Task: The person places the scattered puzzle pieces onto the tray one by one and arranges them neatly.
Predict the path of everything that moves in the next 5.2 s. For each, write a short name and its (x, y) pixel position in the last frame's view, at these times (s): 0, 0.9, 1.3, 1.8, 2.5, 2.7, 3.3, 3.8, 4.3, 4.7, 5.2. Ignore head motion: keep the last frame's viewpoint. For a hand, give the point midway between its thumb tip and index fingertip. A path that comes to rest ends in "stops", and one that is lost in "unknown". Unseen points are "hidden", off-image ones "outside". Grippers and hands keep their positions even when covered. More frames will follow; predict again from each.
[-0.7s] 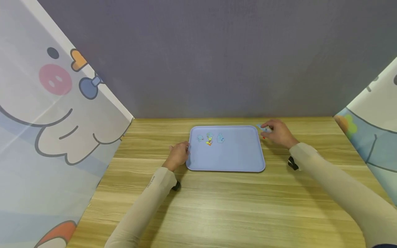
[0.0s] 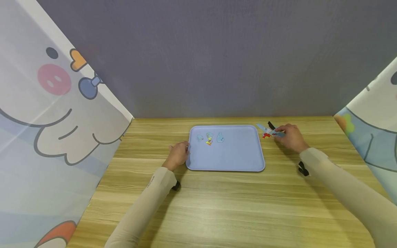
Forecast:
light blue triangular puzzle piece: (279, 134) (279, 135) (279, 135) (273, 130) (256, 131) (252, 132) (238, 135) (232, 137) stops
right hand: (279, 135) (281, 137) (282, 137) (274, 130) (255, 132) (250, 134) (237, 139) (230, 139) (230, 139) (235, 135) (252, 128)

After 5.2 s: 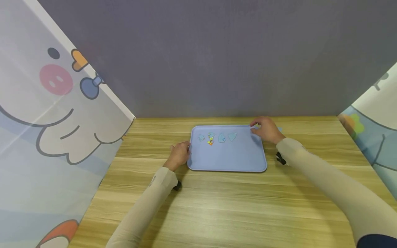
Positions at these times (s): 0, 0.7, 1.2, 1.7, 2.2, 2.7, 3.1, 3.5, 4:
right hand: (253, 128) (272, 130) (274, 134) (274, 135) (270, 130) (268, 131) (268, 131) (267, 130) (264, 128)

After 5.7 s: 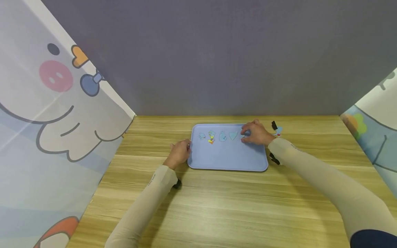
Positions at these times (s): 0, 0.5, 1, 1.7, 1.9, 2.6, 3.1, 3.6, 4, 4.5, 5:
red and yellow puzzle piece: (268, 137) (268, 137) (268, 136) (268, 135) (267, 133) (253, 133) stops
right hand: (243, 138) (261, 128) (270, 137) (270, 138) (269, 135) (255, 138) (254, 138) (259, 134) (272, 130) (280, 133) (281, 133)

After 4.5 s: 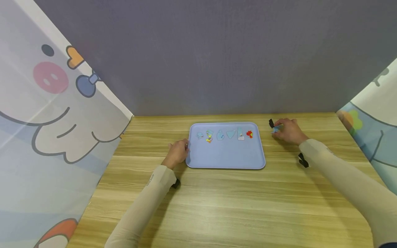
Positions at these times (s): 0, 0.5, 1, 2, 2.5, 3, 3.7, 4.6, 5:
blue puzzle piece with red tip: (275, 130) (276, 130) (277, 130) (255, 134) (234, 139) (220, 141) (202, 151) stops
right hand: (277, 131) (278, 131) (279, 133) (257, 136) (235, 142) (220, 145) (201, 154) (202, 149) (211, 144)

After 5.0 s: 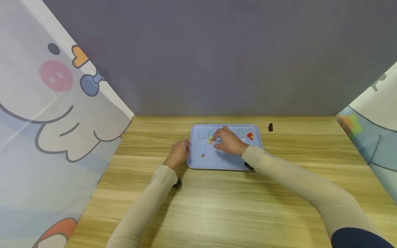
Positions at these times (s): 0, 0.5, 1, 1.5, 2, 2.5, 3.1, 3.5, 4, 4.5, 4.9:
black puzzle piece: (270, 127) (270, 127) (270, 127) (271, 127) (271, 127) (271, 127) (271, 128) (270, 129) (270, 130) (268, 124) (262, 123)
right hand: (213, 145) (240, 131) (267, 125) (274, 127) (273, 127) (273, 127) (272, 128) (272, 130) (272, 131) (268, 126) (262, 125)

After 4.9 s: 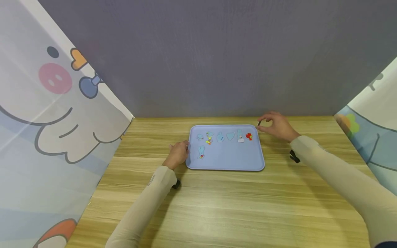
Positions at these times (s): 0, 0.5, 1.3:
black puzzle piece: (259, 123) (247, 127) (224, 144)
right hand: (260, 125) (248, 129) (225, 148)

